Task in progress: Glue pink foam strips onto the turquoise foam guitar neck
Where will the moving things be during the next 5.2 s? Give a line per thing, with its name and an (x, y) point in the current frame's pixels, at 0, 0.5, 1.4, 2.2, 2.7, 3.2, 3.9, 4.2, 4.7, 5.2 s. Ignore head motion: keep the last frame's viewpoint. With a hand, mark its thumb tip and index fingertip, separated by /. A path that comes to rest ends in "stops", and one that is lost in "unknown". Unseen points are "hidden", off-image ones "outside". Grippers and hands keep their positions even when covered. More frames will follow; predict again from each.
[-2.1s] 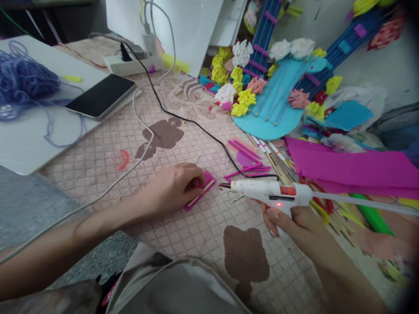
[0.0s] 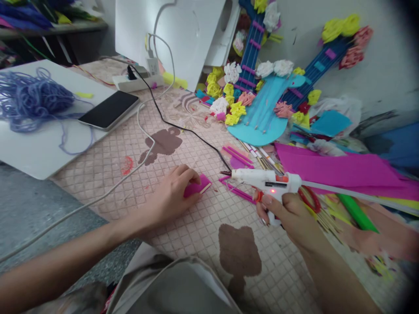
white hot glue gun: (268, 181) (269, 182) (260, 150) (209, 125) (205, 118) (198, 130) stops
pink foam strip with wooden stick core: (196, 187) (198, 186) (199, 183) (198, 183) (198, 183) (199, 183) (198, 182) (199, 182) (198, 182) (198, 198)
left hand: (198, 191)/(198, 186) (195, 189)/(197, 193) (197, 189)/(196, 191) (196, 191)/(195, 191) (196, 191)/(195, 191) (194, 190)/(195, 192) (197, 189)/(197, 190) (197, 189)/(195, 191) (197, 189)/(196, 191) (189, 202)/(189, 204)
right hand: (261, 195)/(266, 222) (261, 196)/(266, 221) (252, 166)/(255, 184) (207, 136)/(211, 124) (208, 129)/(206, 126) (201, 141)/(202, 135) (210, 179)/(210, 182) (206, 188)/(201, 190) (204, 187)/(200, 189) (211, 203)/(210, 208)

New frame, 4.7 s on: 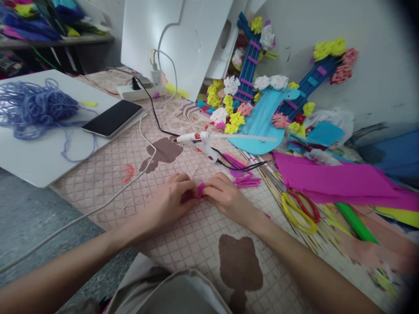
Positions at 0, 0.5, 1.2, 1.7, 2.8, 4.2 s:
pink foam strip with wooden stick core: (198, 190) (198, 207) (200, 210) (202, 210) (202, 212) (199, 211)
left hand: (197, 197)/(197, 199) (189, 212)/(190, 213) (192, 215)/(190, 218) (189, 215)/(189, 215) (199, 215)/(196, 218) (189, 211)/(187, 215)
right hand: (205, 196)/(200, 198) (212, 212)/(210, 217) (213, 216)/(211, 220) (216, 216)/(214, 219) (213, 217)/(210, 220) (216, 211)/(217, 211)

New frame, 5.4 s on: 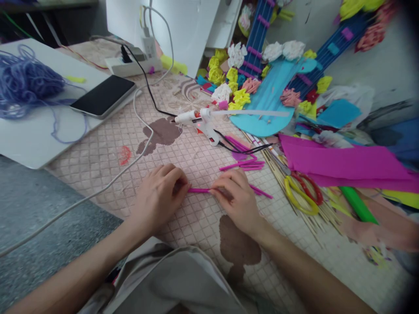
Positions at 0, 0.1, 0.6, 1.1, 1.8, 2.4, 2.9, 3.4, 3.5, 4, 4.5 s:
white hot glue gun: (200, 116) (200, 116) (200, 116) (200, 116) (200, 116) (200, 116) (199, 115) (220, 102) (239, 112) (236, 162) (231, 163)
pink foam strip with wooden stick core: (199, 190) (199, 190) (208, 189) (200, 165) (206, 191) (207, 167) (189, 160) (182, 156) (181, 156) (184, 160) (184, 160)
left hand: (186, 185)/(184, 187) (186, 185)/(184, 187) (204, 190)/(200, 194) (197, 168)/(193, 170) (217, 183)/(209, 190) (214, 172)/(207, 172) (193, 161)/(188, 166) (185, 154)/(180, 159) (184, 155)/(180, 159) (187, 159)/(183, 158) (188, 160)/(183, 159)
right hand: (214, 188)/(214, 190) (213, 188)/(212, 190) (219, 181)/(217, 185) (243, 173)/(242, 185) (225, 179)/(218, 175) (209, 183)/(216, 190) (215, 139)/(220, 129) (214, 125)/(212, 124) (227, 135)/(223, 138) (230, 180)/(229, 175) (228, 180)/(229, 182)

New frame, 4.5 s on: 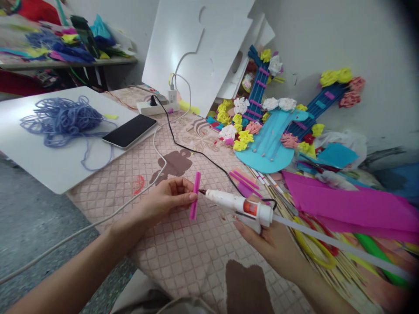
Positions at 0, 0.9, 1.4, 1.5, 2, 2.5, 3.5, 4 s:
white hot glue gun: (241, 206) (244, 198) (244, 196) (245, 199) (245, 200) (243, 208) (238, 227) (241, 219)
left hand: (200, 197)/(194, 194) (201, 204)/(194, 201) (201, 205)/(193, 201) (201, 205)/(194, 201) (200, 204)/(194, 200) (199, 202)/(194, 197) (197, 196)/(191, 191) (197, 198)/(191, 192)
right hand: (238, 222)/(238, 223) (237, 214)/(232, 205) (238, 212)/(232, 204) (238, 215)/(233, 209) (238, 216)/(234, 214) (236, 222)/(238, 226) (236, 241)/(247, 248) (238, 233)/(246, 240)

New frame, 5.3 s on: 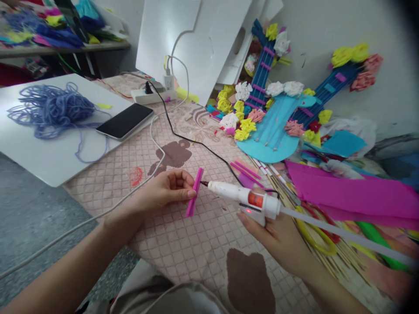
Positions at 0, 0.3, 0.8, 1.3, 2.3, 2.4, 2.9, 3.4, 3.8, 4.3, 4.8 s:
white hot glue gun: (247, 197) (242, 211) (239, 219) (252, 155) (217, 131) (218, 132) (224, 134) stops
pink foam strip with wooden stick core: (195, 192) (194, 188) (193, 185) (190, 180) (206, 185) (208, 186) (244, 200) (262, 202) (257, 200) (259, 204) (266, 209)
left hand: (197, 195)/(191, 189) (197, 192)/(190, 185) (196, 187)/(190, 182) (193, 180)/(189, 176) (212, 187)/(209, 184) (213, 188)/(209, 184) (249, 200)/(247, 199) (262, 200)/(260, 200) (263, 200)/(259, 201) (263, 203)/(260, 204) (274, 212)/(273, 211)
right hand: (241, 213)/(239, 213) (238, 225)/(246, 233) (237, 231)/(248, 239) (243, 169)/(240, 169) (213, 149)/(218, 133) (219, 153)/(223, 136) (264, 224)/(255, 201) (273, 232)/(269, 204) (286, 234)/(290, 207) (270, 228)/(271, 210) (279, 227)/(275, 226)

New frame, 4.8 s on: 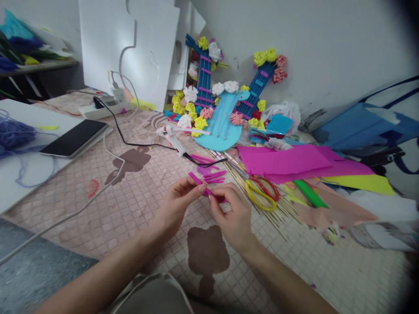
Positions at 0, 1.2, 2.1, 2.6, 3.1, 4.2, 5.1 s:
pink foam strip with wooden stick core: (202, 186) (201, 190) (207, 193) (206, 194) (205, 195) (201, 195) (206, 199)
left hand: (206, 186)/(207, 186) (202, 190)/(199, 187) (195, 185)/(197, 178) (202, 189)/(201, 192) (203, 189)/(200, 192) (212, 198)/(210, 200) (202, 186)/(202, 195)
right hand: (214, 197)/(209, 197) (212, 202)/(210, 204) (217, 199)/(215, 198) (218, 193)/(210, 198) (207, 203)/(205, 201) (209, 199)/(207, 212) (215, 190)/(204, 210)

